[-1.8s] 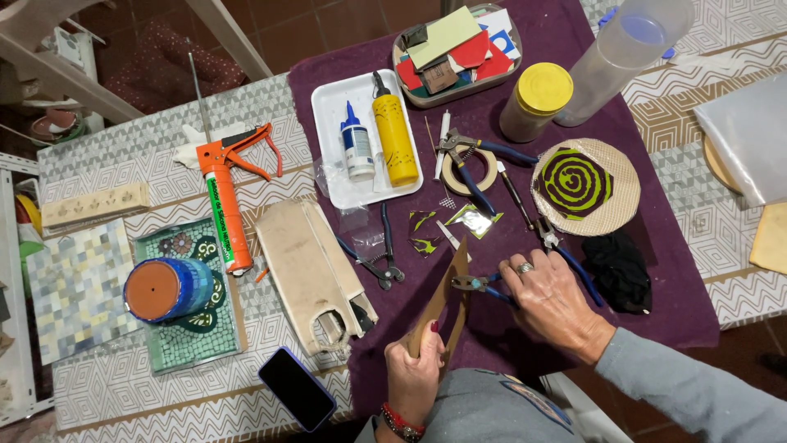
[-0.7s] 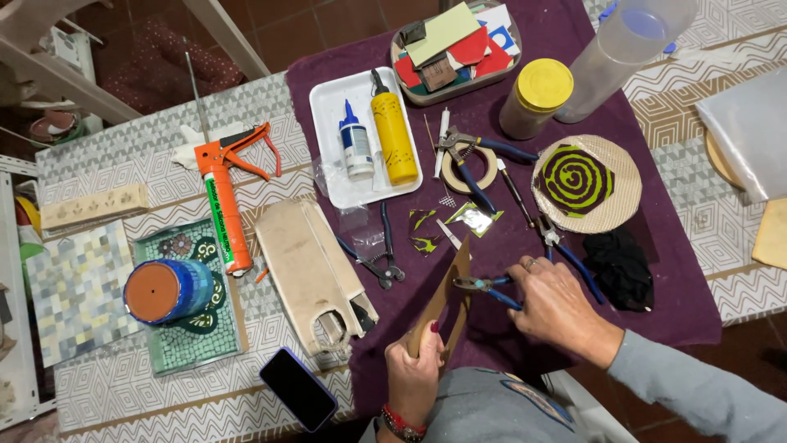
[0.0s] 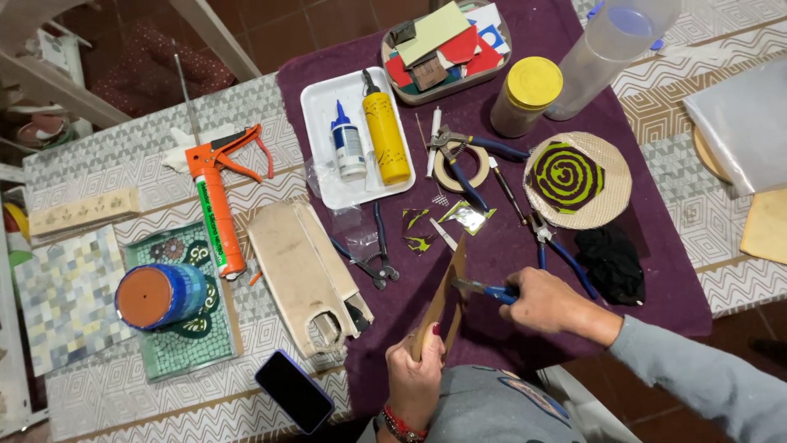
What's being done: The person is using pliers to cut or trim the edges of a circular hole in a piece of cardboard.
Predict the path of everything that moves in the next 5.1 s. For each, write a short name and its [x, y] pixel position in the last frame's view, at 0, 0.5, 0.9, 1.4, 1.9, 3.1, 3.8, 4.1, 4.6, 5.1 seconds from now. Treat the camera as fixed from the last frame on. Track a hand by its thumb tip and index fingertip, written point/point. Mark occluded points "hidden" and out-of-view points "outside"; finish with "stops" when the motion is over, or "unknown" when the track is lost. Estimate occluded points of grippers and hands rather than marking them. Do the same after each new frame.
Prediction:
right hand: [510, 310]/[516, 311] [514, 311]/[517, 304] [517, 309]/[517, 287] [524, 294]/[512, 266] [521, 303]/[521, 268] [504, 306]/[509, 277] [510, 303]/[509, 276] [512, 301]/[506, 275] [510, 298]/[509, 276] [510, 292]/[506, 271]

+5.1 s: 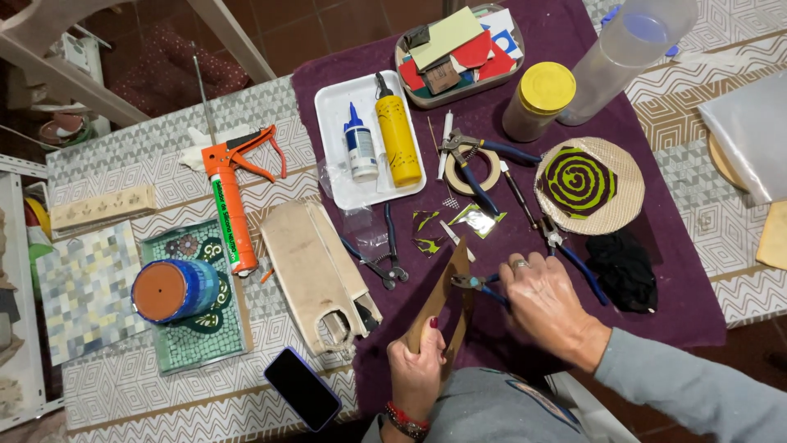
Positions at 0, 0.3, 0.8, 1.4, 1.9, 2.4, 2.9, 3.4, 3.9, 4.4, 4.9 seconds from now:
right hand: [517, 295]/[514, 274] [523, 301]/[523, 281] [519, 309]/[523, 282] [514, 285]/[512, 270] [517, 292]/[515, 271] [515, 286]/[510, 263] [516, 301]/[515, 281] [524, 303]/[518, 280] [514, 309]/[518, 292] [524, 303]/[523, 266] [515, 301]/[513, 273]

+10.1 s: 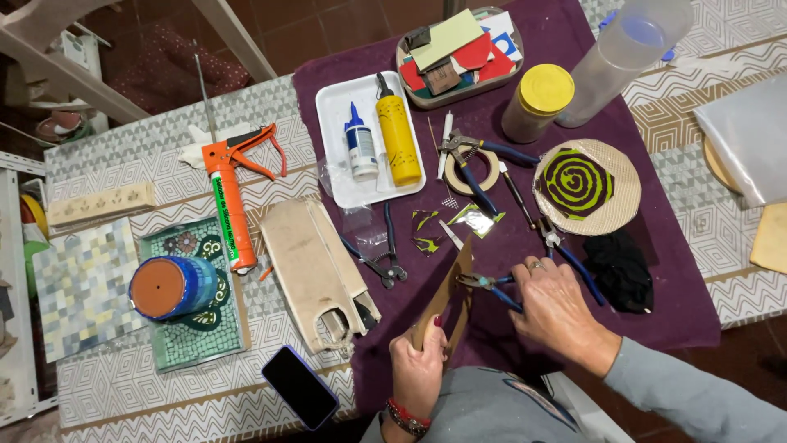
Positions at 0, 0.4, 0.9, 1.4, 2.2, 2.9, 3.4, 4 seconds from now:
right hand: [518, 310]/[521, 275] [514, 309]/[513, 272] [514, 312]/[510, 272] [513, 299]/[514, 279] [513, 277]/[508, 259] [512, 311]/[516, 276] [510, 311]/[514, 277] [519, 304]/[519, 281]

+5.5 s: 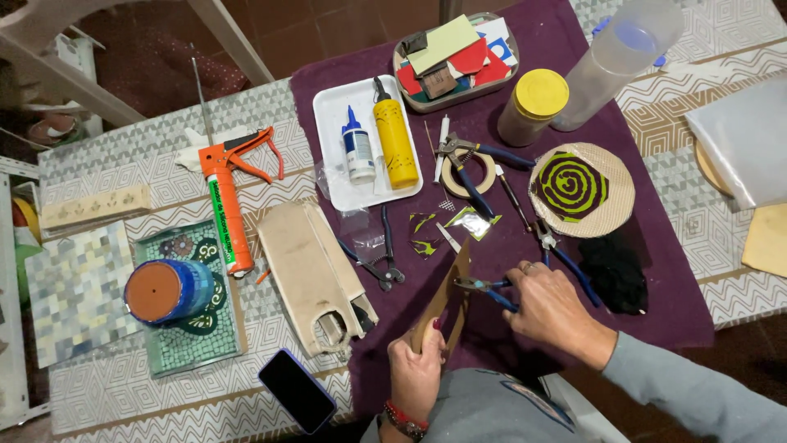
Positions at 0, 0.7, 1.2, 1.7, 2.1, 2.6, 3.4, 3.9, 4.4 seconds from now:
right hand: [512, 309]/[515, 282] [517, 306]/[518, 281] [517, 310]/[511, 273] [532, 313]/[534, 284] [516, 306]/[515, 272] [514, 308]/[509, 269] [514, 301]/[515, 280] stops

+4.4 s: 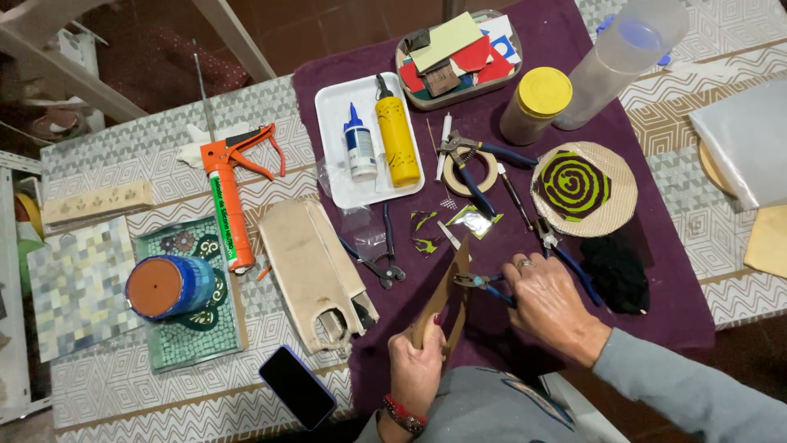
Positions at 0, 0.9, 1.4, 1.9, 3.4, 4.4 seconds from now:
left hand: [436, 322]/[444, 353] [434, 319]/[440, 350] [430, 318]/[441, 349] [437, 325]/[444, 352] [438, 319]/[450, 348] [443, 317]/[456, 341]
right hand: [517, 302]/[516, 279] [512, 286]/[505, 258] [513, 303]/[515, 276] [514, 307]/[524, 294] [528, 299]/[526, 268] [519, 304]/[521, 270]

